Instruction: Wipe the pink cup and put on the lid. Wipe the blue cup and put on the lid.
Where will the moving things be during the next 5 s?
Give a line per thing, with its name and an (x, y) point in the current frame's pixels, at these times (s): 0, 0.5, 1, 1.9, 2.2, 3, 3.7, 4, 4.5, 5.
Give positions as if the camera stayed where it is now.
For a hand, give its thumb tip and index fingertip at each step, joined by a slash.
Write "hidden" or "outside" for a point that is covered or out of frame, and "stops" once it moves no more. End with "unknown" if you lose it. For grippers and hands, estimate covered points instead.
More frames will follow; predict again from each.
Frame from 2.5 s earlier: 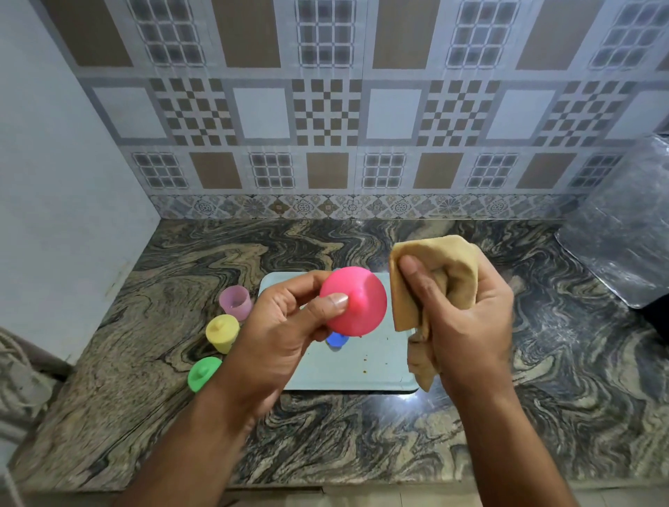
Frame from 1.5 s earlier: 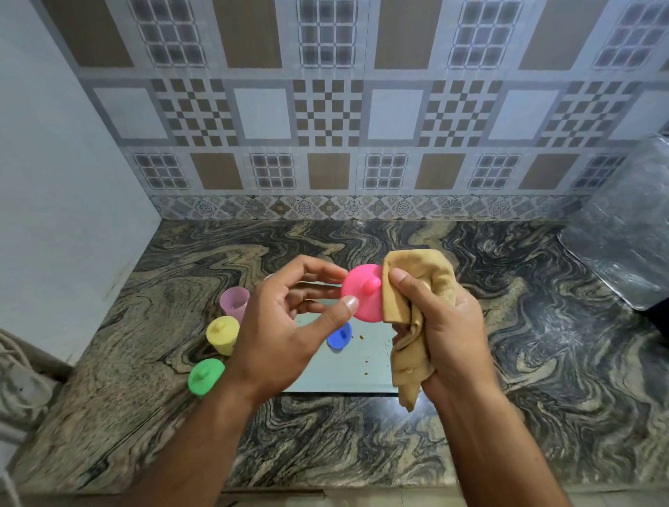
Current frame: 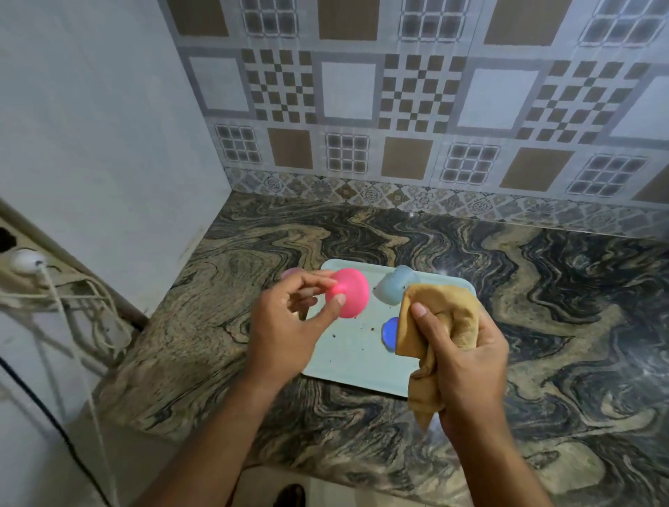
pink lid: (347, 293) (294, 274) (296, 279) (290, 279) stops
tan cloth: (434, 329) (461, 339) (459, 336) (562, 390) (568, 384) (493, 272) (509, 306) (527, 273) (515, 306) (518, 268)
translucent blue cup: (395, 285) (395, 285) (395, 285) (407, 280) (425, 271) (451, 287) (457, 271) (484, 280) (456, 246) (456, 252)
left hand: (338, 297)/(333, 286) (291, 277)/(290, 269) (294, 284)/(292, 275) (396, 297)/(409, 265) (407, 294)/(419, 254) (446, 324)/(417, 247) (441, 313)/(414, 231) (456, 321)/(400, 240) (437, 296)/(383, 221) (423, 305)/(377, 235)
right hand: (412, 307)/(425, 300) (445, 320)/(449, 312) (445, 317)/(448, 309) (537, 357)/(550, 347) (540, 344)/(554, 345) (454, 244)/(485, 272) (471, 282)/(505, 299) (497, 241)/(512, 259) (490, 288)/(510, 299) (489, 237)/(501, 244)

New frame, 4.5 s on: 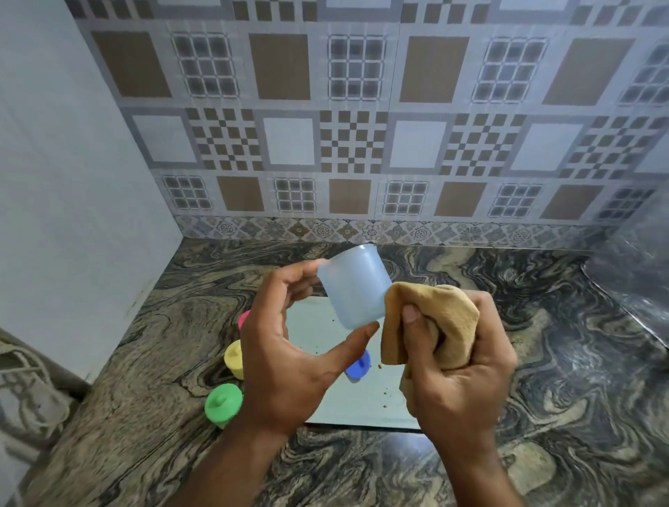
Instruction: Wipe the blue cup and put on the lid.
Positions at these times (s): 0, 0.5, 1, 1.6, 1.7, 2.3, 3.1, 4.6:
tan cloth: (433, 324) (435, 291) (413, 307) (425, 314) (421, 318) (429, 313) (412, 323) (433, 315)
translucent blue cup: (355, 285) (356, 288) (343, 279) (353, 276) (356, 278) (342, 276) (336, 301) (352, 301)
left hand: (372, 323)/(319, 261) (362, 333)/(314, 275) (361, 320)/(321, 257) (367, 322)/(318, 254) (367, 321)/(324, 249) (356, 319)/(307, 262) (356, 334)/(307, 283) (361, 341)/(325, 280)
right hand: (413, 311)/(429, 318) (409, 267)/(419, 272) (385, 292)/(396, 294) (398, 296)/(407, 296) (392, 298)/(403, 297) (409, 290)/(415, 295) (393, 297)/(396, 306) (413, 294)/(417, 293)

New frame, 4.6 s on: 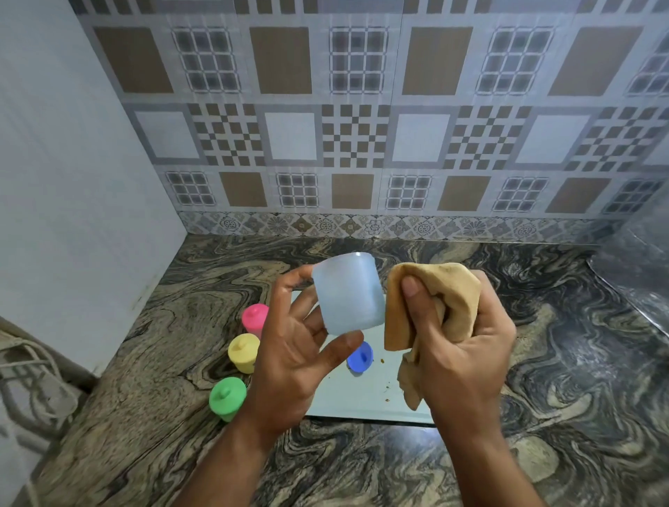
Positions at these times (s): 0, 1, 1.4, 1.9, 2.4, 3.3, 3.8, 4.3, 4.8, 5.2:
tan cloth: (433, 308) (396, 324) (416, 314) (425, 330) (459, 336) (514, 375) (487, 365) (439, 326) (465, 299) (428, 312)
translucent blue cup: (349, 293) (327, 288) (319, 293) (271, 273) (269, 287) stops
blue lid: (360, 358) (360, 358) (360, 358) (360, 358) (360, 358) (365, 352) (368, 319) (386, 314) (372, 316) (377, 303)
left hand: (361, 335)/(326, 274) (316, 293)/(337, 273) (340, 316)/(308, 265) (281, 288)/(267, 266) (287, 294)/(262, 269) (375, 359)/(365, 360) (356, 326)/(356, 324) (379, 334)/(383, 334) (359, 349)/(347, 334) (364, 312)/(362, 306)
right hand: (413, 287)/(417, 286) (377, 307)/(380, 301) (400, 294)/(406, 290) (415, 309)/(420, 305) (448, 307)/(456, 311) (504, 348)/(503, 346) (467, 341)/(478, 339) (415, 305)/(434, 322) (442, 279)/(452, 274) (399, 290)/(406, 286)

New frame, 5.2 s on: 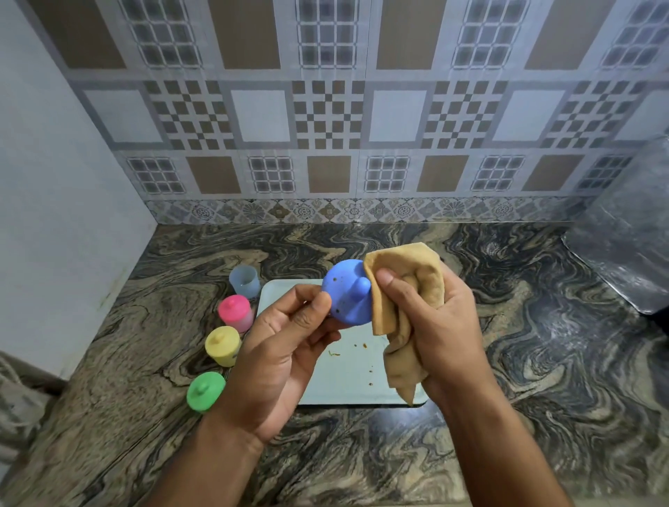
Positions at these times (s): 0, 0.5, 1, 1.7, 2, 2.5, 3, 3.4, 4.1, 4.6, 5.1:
tan cloth: (405, 298) (413, 305) (426, 306) (434, 280) (418, 315) (420, 300) (418, 300) (425, 305) (398, 313) (400, 328) (382, 347)
blue lid: (350, 292) (361, 278) (362, 295) (361, 325) (350, 303) (360, 322) (356, 305) (349, 297) (345, 303) (243, 268) (241, 273)
left hand: (335, 302)/(335, 295) (372, 306)/(370, 289) (351, 301)/(362, 293) (335, 326)/(355, 304) (342, 305)/(359, 287) (357, 316)/(372, 301) (355, 305)/(364, 300) (340, 296)/(353, 290) (341, 307)/(330, 292) (239, 271)/(231, 269) (236, 275)/(233, 270)
right hand: (374, 276)/(381, 272) (402, 283)/(403, 280) (396, 288)/(403, 281) (404, 261)/(421, 278) (388, 294)/(394, 288) (381, 289)/(398, 287) (384, 293)/(412, 303) (391, 290)/(399, 284) (365, 297)/(377, 290) (380, 309)/(387, 298) (360, 334)/(367, 323)

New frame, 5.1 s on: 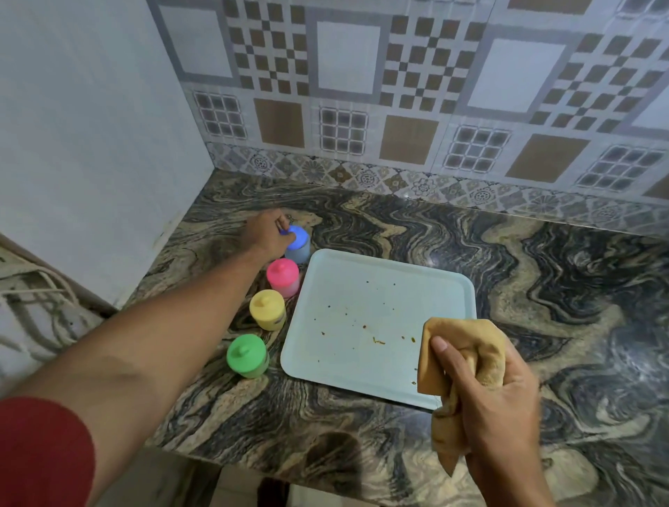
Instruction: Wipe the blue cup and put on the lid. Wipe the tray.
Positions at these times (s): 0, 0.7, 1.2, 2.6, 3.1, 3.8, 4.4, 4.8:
tan cloth: (460, 366) (454, 376) (431, 380) (305, 356) (306, 352) (341, 257) (357, 361) (374, 309)
left hand: (289, 238)/(286, 232) (295, 237)/(296, 229) (306, 229)/(301, 217) (332, 398)/(329, 380) (328, 388)/(330, 379) (335, 385)/(335, 378) (372, 399)/(371, 390) (369, 392)/(375, 381)
right hand: (437, 346)/(443, 331) (420, 354)/(436, 340) (445, 367)/(425, 344) (319, 363)/(303, 344) (315, 364)/(300, 352) (340, 267)/(335, 255) (368, 367)/(358, 356) (380, 316)/(374, 303)

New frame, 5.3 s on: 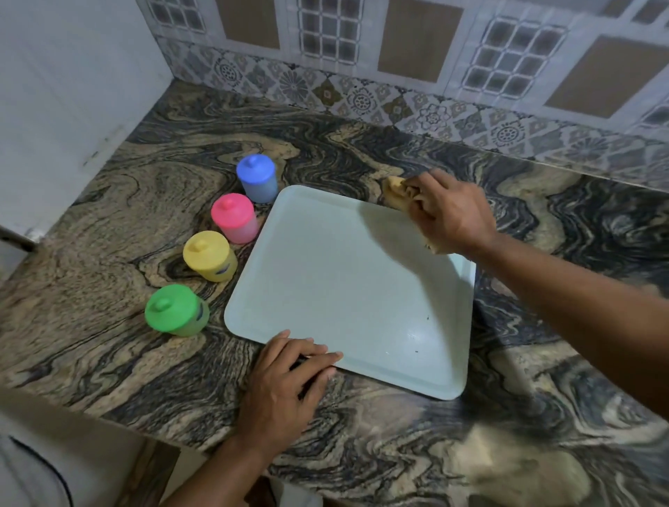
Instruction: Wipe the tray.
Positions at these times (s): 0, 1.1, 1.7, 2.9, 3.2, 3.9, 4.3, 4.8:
tan cloth: (402, 195) (444, 212) (276, 204) (283, 231) (422, 266) (283, 255) (363, 284) (471, 325)
left hand: (329, 368)/(335, 346) (377, 381)/(384, 368) (310, 364)/(320, 348) (294, 374)/(305, 367) (296, 366)/(317, 353) (273, 363)/(274, 349) (277, 354)/(282, 344) (278, 356)/(281, 344)
right hand: (413, 200)/(414, 181) (448, 225)/(457, 206) (283, 206)/(278, 187) (290, 239)/(296, 228) (420, 274)/(428, 263) (274, 262)/(285, 254) (349, 312)/(359, 290) (470, 342)/(483, 330)

